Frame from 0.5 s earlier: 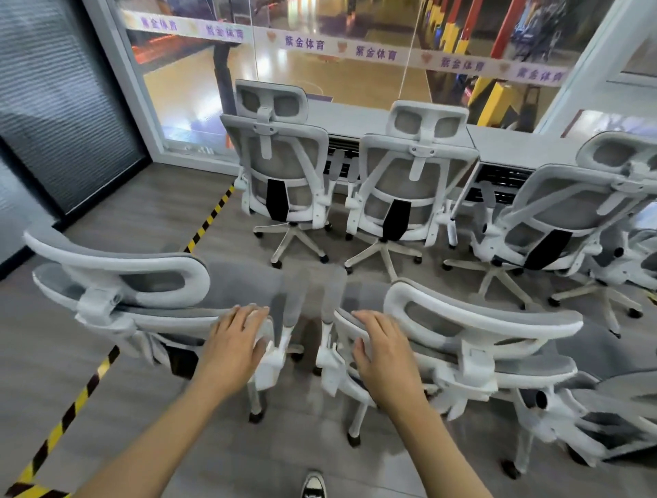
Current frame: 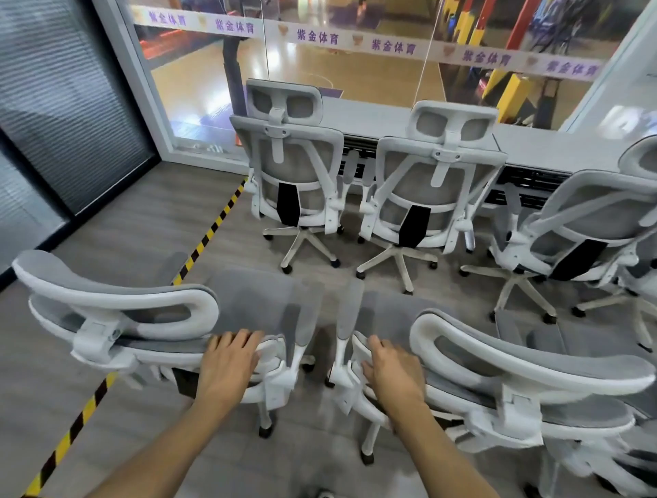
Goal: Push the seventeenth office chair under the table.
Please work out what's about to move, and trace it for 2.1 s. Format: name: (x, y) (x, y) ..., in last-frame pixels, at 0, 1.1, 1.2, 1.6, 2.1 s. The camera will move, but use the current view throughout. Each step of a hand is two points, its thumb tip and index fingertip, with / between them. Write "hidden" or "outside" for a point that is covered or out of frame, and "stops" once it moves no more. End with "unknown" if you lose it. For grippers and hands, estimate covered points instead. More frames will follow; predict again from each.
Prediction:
white and grey mesh office chair: (185, 344) (184, 328) stops
white and grey mesh office chair: (462, 385) (454, 387) (451, 384) stops
left hand: (255, 362)/(256, 346) (256, 335)/(257, 320) stops
right hand: (364, 355)/(372, 345) (362, 375)/(369, 362) (358, 366)/(366, 353) (354, 360)/(363, 345) (357, 363)/(367, 351)

